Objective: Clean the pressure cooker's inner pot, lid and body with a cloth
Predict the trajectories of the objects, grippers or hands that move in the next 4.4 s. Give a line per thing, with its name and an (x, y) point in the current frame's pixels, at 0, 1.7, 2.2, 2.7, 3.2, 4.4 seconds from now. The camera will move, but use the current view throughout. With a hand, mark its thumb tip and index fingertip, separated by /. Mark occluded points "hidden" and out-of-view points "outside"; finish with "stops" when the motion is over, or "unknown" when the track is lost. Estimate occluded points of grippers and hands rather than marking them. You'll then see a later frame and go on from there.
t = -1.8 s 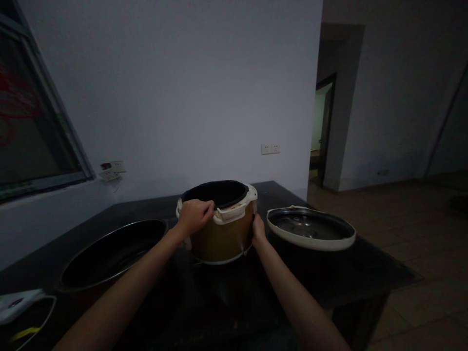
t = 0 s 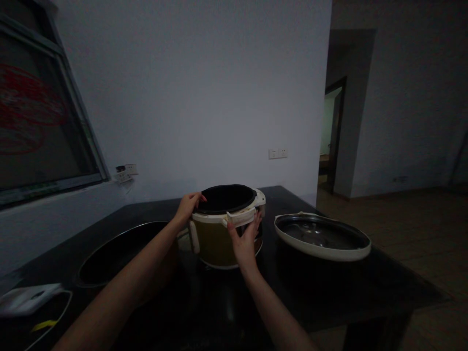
black and white cloth: (250, 232) (249, 228) (258, 221) (258, 213) (250, 218) (277, 283)
left hand: (201, 193)/(205, 201) (203, 206)/(206, 216) (219, 203)/(220, 212) (233, 206)/(231, 210) (227, 204)/(227, 208) (237, 256)/(248, 256)
right hand: (228, 222)/(256, 211) (247, 213)/(252, 203) (258, 202)/(253, 198) (258, 196)/(253, 194) (244, 224)/(252, 208) (280, 275)/(271, 257)

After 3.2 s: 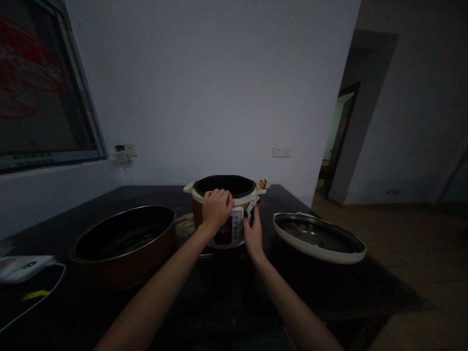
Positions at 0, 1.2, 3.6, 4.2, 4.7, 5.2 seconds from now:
brown inner pot with black lining: (126, 246) (126, 246) (99, 194) (211, 131) (227, 166) (226, 176)
black and white cloth: (252, 213) (271, 276) hidden (239, 270) stops
left hand: (230, 196)/(230, 200) (239, 248)/(250, 249) unknown
right hand: (245, 217)/(254, 203) (275, 270)/(268, 252) (168, 169)/(177, 157) (241, 112)/(243, 99) (248, 148)/(248, 151) (245, 159)/(246, 161)

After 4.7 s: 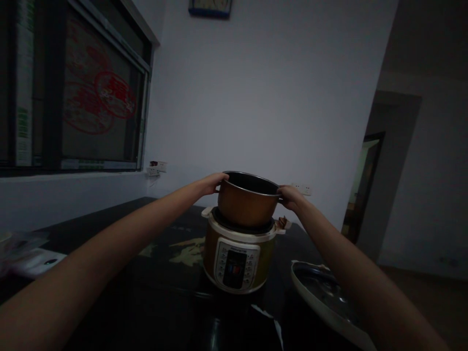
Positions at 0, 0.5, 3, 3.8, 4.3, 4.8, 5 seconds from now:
brown inner pot with black lining: (249, 198) (246, 207) (241, 218) stops
white-rimmed pressure cooker lid: (331, 302) (331, 302) (331, 302) (331, 302) (331, 302) (331, 302) (362, 311)
left hand: (231, 178)/(233, 180) (226, 189)/(225, 190) unknown
right hand: (271, 184)/(270, 186) (266, 194)/(267, 195) (261, 221)/(265, 218) (262, 214)/(264, 210) (302, 200)/(291, 198) (401, 282)/(387, 278) outside

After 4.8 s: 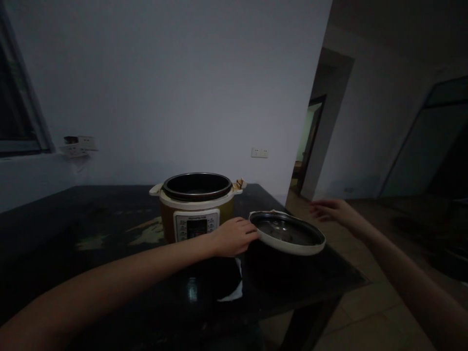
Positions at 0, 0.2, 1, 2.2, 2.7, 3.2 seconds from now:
white-rimmed pressure cooker lid: (287, 233) (289, 232) (288, 230) (212, 149) (187, 156) (195, 165)
left hand: (250, 244)/(260, 239) (274, 254)/(287, 236) (298, 243)/(312, 226) (166, 151)/(161, 134) (151, 151)/(145, 141) (165, 142)/(157, 138)
right hand: (316, 207)/(309, 207) (334, 251)/(328, 246) (288, 251)/(291, 249) (244, 164)/(230, 122) (175, 118)/(192, 129) (191, 140)/(204, 141)

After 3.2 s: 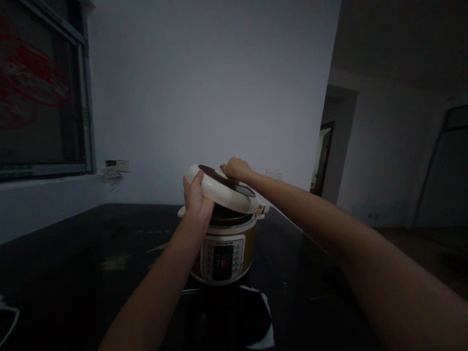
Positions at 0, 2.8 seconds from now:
white-rimmed pressure cooker lid: (223, 190) (220, 210)
right hand: (220, 167)/(230, 167) (215, 191)/(220, 187)

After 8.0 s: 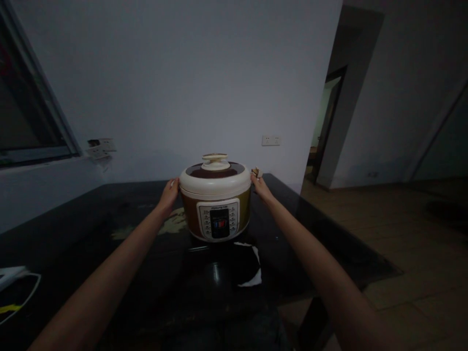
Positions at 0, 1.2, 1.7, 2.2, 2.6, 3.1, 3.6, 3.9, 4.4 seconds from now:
gold and white pressure cooker body: (216, 209) (264, 201) stops
white-rimmed pressure cooker lid: (216, 175) (266, 171) stops
black and white cloth: (246, 264) (246, 264) (246, 264) (246, 264) (247, 265) (252, 262) (295, 256) stops

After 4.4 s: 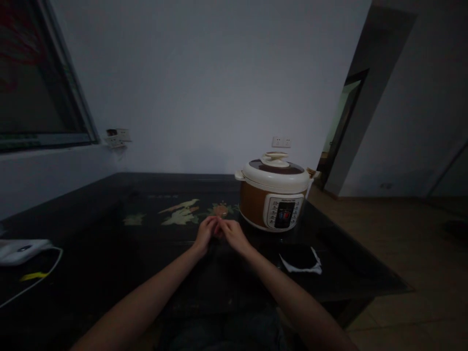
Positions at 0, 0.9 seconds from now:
left hand: (220, 214)/(222, 217) (226, 223)/(226, 221)

